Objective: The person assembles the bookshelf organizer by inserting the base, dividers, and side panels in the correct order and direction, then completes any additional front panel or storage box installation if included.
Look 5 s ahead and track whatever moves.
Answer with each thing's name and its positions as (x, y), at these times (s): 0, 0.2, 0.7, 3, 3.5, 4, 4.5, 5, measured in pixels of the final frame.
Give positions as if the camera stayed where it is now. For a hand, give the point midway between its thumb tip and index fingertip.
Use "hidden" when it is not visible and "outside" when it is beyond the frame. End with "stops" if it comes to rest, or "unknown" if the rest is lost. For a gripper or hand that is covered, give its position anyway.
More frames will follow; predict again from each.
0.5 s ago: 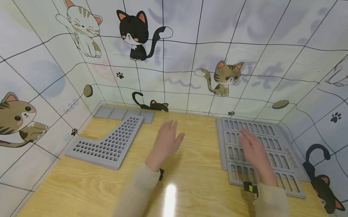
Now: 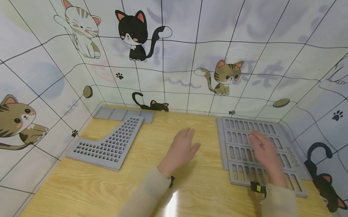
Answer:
gray slotted base panel: (259, 151) (259, 151) (259, 151) hidden (230, 142) (209, 141) (198, 144) (201, 145)
left hand: (199, 137) (205, 142) (218, 156) (217, 153) (203, 147) (184, 137) (175, 141) (178, 143)
right hand: (255, 133) (261, 136) (281, 145) unknown

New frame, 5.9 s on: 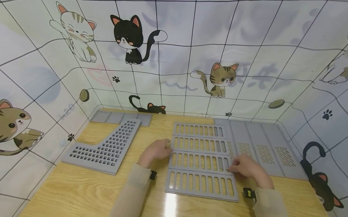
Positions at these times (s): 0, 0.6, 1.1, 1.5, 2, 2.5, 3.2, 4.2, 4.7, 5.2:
gray L-shaped lattice divider: (109, 149) (109, 149) (109, 149) (109, 149) (111, 148) (116, 135) (140, 125) (163, 124) (165, 127) (167, 128)
left hand: (174, 146) (150, 135) (130, 133) (128, 137) (128, 137) (129, 124) (149, 113) (173, 115) (164, 114) (164, 118)
right hand: (234, 170) (232, 163) (232, 161) (231, 161) (231, 160) (231, 160) (231, 160) stops

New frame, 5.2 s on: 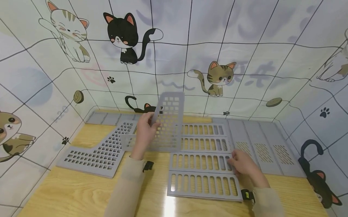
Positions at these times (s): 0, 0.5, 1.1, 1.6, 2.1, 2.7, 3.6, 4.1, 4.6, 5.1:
gray slotted base panel: (201, 154) (207, 159) (206, 165) stops
gray L-shaped lattice divider: (164, 130) (159, 120) (161, 120) (163, 120) (162, 118) (163, 117) (163, 116) (164, 116) (167, 115) (169, 116)
left hand: (161, 119) (157, 113) (158, 112) (161, 112) (161, 110) (161, 110) (162, 116) (162, 115) (164, 115) (166, 116)
right hand: (232, 161) (238, 165) (238, 173) (237, 172) (237, 170) (231, 150) stops

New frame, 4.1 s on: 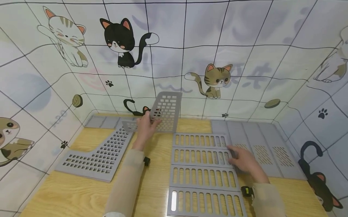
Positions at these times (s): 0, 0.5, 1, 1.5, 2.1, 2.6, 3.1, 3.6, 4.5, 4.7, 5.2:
gray slotted base panel: (203, 167) (204, 169) (203, 167) (202, 168) (202, 168) (202, 168) (202, 168) (197, 170) (197, 167) stops
gray L-shaped lattice divider: (162, 118) (165, 117) (166, 118) (171, 118) (173, 120) (173, 119) (179, 119) (193, 119) stops
left hand: (160, 118) (162, 118) (164, 119) (170, 118) (148, 120) (143, 121) (149, 122) (160, 124) stops

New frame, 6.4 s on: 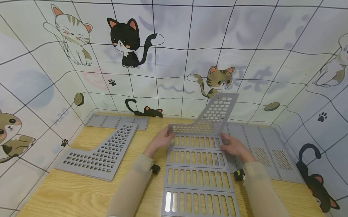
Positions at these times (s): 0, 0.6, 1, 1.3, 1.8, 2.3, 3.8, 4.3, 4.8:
gray slotted base panel: (197, 168) (195, 165) (196, 165) (195, 165) (195, 164) (195, 164) (199, 161) stops
gray L-shaped lattice divider: (209, 119) (208, 117) (215, 113) stops
gray L-shaped lattice divider: (105, 155) (105, 155) (105, 155) (105, 155) (105, 155) (106, 154) (160, 133) (160, 136) (158, 130)
left hand: (176, 129) (174, 127) (162, 126) (143, 130) (121, 144) (122, 145) (173, 124) (170, 122) (158, 119)
right hand: (222, 140) (223, 141) (226, 151) (226, 161) (225, 167) (225, 167) (228, 166) (227, 166) (230, 163)

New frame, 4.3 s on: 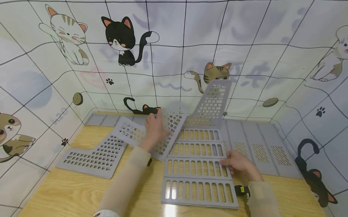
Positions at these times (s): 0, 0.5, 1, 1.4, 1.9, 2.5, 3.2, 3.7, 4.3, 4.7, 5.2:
gray L-shaped lattice divider: (158, 134) (155, 128) (153, 123) (154, 122) (155, 121) (156, 121) (161, 122) (161, 121) (161, 122) (163, 122) (179, 121)
left hand: (168, 120) (155, 117) (149, 115) (150, 114) (152, 114) (154, 116) (159, 120) (144, 121) (138, 123) (139, 123) (155, 125)
right hand: (225, 162) (228, 160) (228, 159) (228, 156) (228, 155) stops

